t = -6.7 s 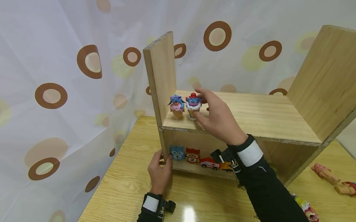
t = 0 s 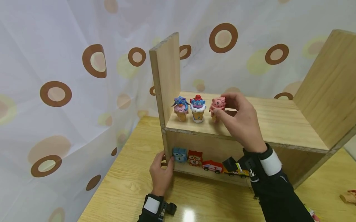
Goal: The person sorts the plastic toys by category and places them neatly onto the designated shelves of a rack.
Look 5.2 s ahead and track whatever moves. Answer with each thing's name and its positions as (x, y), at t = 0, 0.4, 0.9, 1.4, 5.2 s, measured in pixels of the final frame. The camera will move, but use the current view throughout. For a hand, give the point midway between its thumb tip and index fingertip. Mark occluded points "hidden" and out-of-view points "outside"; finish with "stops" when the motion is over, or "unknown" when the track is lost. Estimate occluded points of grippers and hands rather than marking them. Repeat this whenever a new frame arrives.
yellow and red alien ice cream toy: (349, 197) (349, 197) (349, 197) (349, 197) outside
right hand: (221, 104) (220, 106) (220, 106) (231, 106) (355, 161)

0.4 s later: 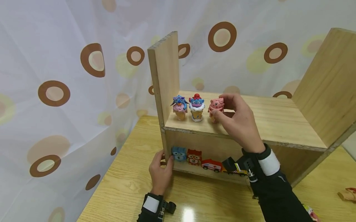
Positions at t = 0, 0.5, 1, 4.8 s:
yellow and red alien ice cream toy: (348, 195) (348, 195) (348, 195) outside
right hand: (219, 105) (219, 105) (230, 105) (353, 160)

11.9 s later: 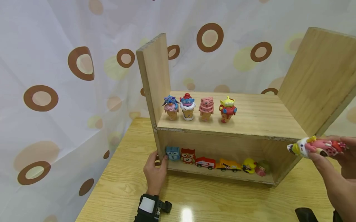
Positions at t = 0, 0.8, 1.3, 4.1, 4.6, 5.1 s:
pink bear ice cream toy: (316, 147) (257, 109) (249, 110) stops
right hand: (318, 137) (258, 103) (251, 102) unknown

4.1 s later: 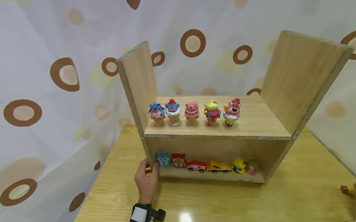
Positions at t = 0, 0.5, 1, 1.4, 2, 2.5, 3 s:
yellow ice cream toy with pink and red top: (349, 190) (349, 192) (348, 187) (345, 170) (343, 170) (279, 131) (252, 115)

